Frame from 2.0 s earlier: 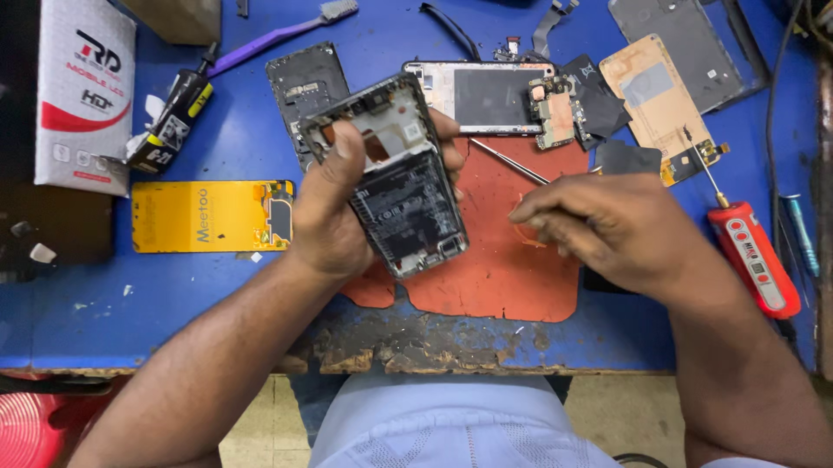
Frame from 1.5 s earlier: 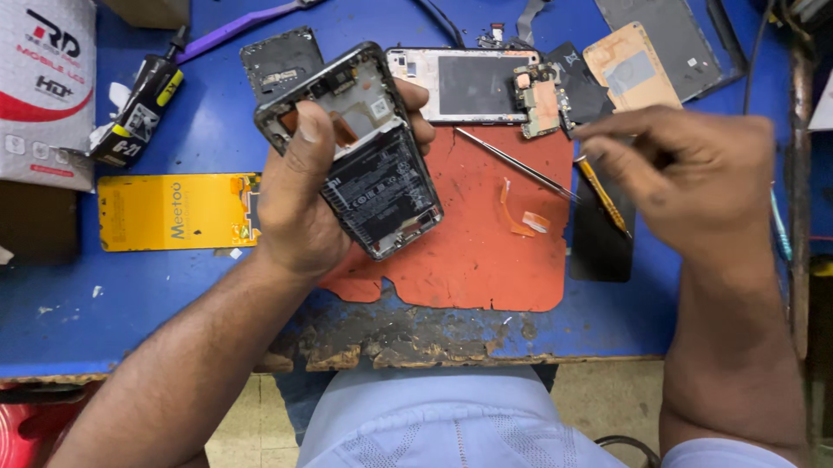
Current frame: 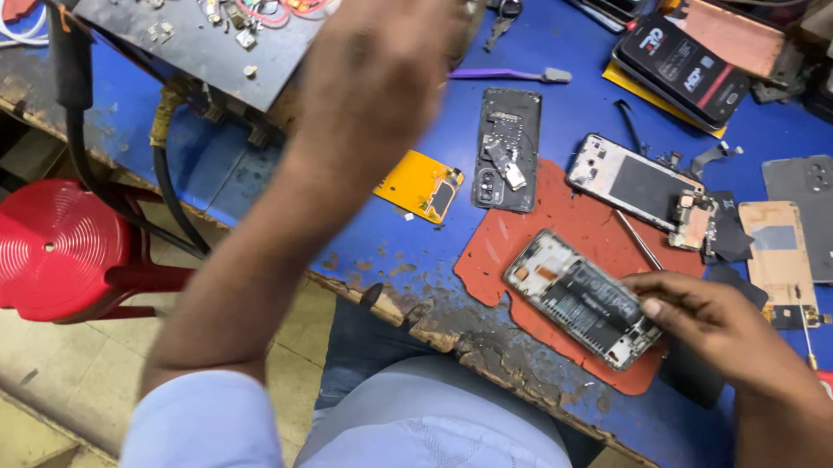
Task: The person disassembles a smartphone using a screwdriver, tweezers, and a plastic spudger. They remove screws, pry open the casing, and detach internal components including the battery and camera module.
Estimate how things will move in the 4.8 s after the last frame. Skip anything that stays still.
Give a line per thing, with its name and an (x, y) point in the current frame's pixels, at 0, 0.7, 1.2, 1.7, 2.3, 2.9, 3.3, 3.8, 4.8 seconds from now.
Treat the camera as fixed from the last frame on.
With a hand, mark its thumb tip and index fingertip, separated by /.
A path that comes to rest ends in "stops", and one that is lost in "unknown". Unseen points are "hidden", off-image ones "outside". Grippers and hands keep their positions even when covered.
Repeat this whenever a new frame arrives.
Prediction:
left hand: (431, 37)/(442, 19) (342, 19)/(360, 11) unknown
right hand: (648, 305)/(626, 288) (635, 295)/(632, 276) (640, 288)/(645, 266) (689, 263)/(697, 251) (647, 285)/(654, 268) (628, 292)/(635, 279) (631, 295)/(637, 283) (630, 297)/(636, 284) (636, 293)/(630, 280)

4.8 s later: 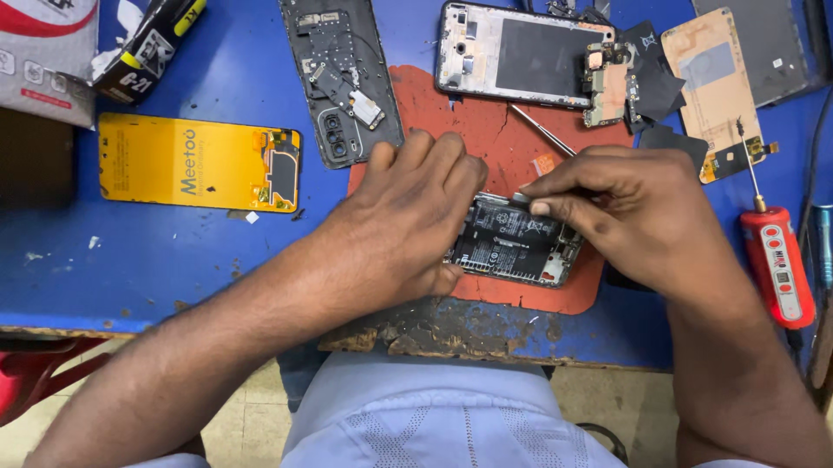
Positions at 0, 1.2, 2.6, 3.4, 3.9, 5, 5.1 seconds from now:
smartphone mid-frame chassis: (497, 237) (510, 231) (511, 236) (510, 225) (524, 225) (496, 207) (494, 204)
black phone battery: (508, 241) (521, 241) (514, 247) (517, 252) (521, 258) (510, 256) (507, 264)
thin metal pry blade: (521, 199) (536, 209) (525, 227) (543, 223) (650, 167) (648, 196) (648, 196)
left hand: (444, 272)/(468, 187) (462, 240)/(506, 197) (478, 239)/(503, 210) (477, 239)/(492, 217) (465, 238)/(501, 212) (445, 250)/(494, 175) (441, 249)/(491, 174)
right hand: (542, 202)/(532, 188) (548, 217)/(544, 211) (528, 243)/(542, 227) (546, 233)/(567, 226) (664, 174)/(669, 162) (539, 353)/(530, 228) (531, 331)/(522, 232)

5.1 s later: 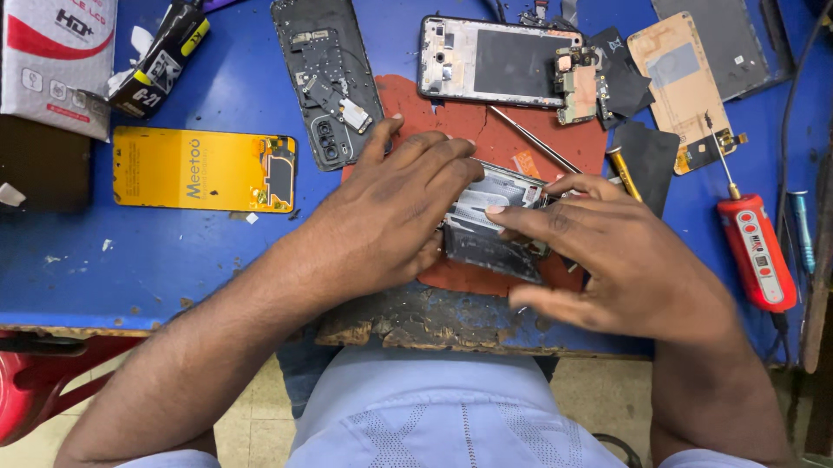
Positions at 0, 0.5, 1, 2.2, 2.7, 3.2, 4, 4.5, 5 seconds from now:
smartphone mid-frame chassis: (479, 199) (475, 200) (470, 199) (458, 165) (468, 178) (473, 180) (457, 187) (450, 195) (453, 206)
black phone battery: (492, 252) (491, 233) (492, 216) (481, 224) (485, 240) (491, 244) (495, 253) (498, 257) (507, 260)
left hand: (431, 241)/(471, 168) (438, 242)/(470, 164) (436, 242)/(468, 159) (427, 204)/(458, 43) (437, 177)/(484, 73) (441, 168)/(488, 78) (415, 159)/(476, 65) (402, 142)/(479, 68) (414, 148)/(492, 81)
right hand: (516, 311)/(500, 217) (522, 256)/(513, 220) (522, 219)/(524, 177) (480, 236)/(484, 202) (482, 232)/(507, 231) (486, 233)/(517, 236) (494, 239)/(534, 239) (504, 238)/(544, 238) (519, 244)/(548, 236)

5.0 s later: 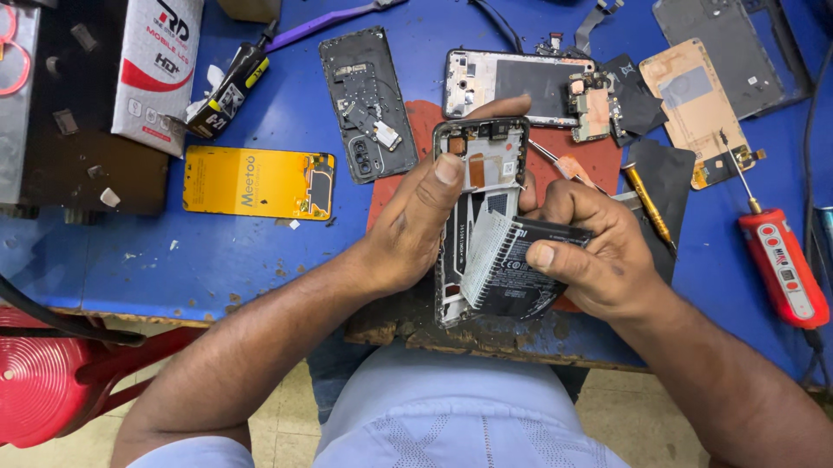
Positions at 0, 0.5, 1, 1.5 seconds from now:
smartphone mid-frame chassis: (476, 214) (472, 218) (467, 221) (455, 215)
black phone battery: (527, 269) (531, 276) (538, 276) (547, 260)
left hand: (443, 163)/(511, 113) (436, 159)/(510, 113) (432, 157)/(513, 113) (415, 157)/(500, 103)
right hand: (538, 253)/(566, 248) (547, 261)/(565, 249) (559, 254)/(574, 246) (565, 246)/(578, 237)

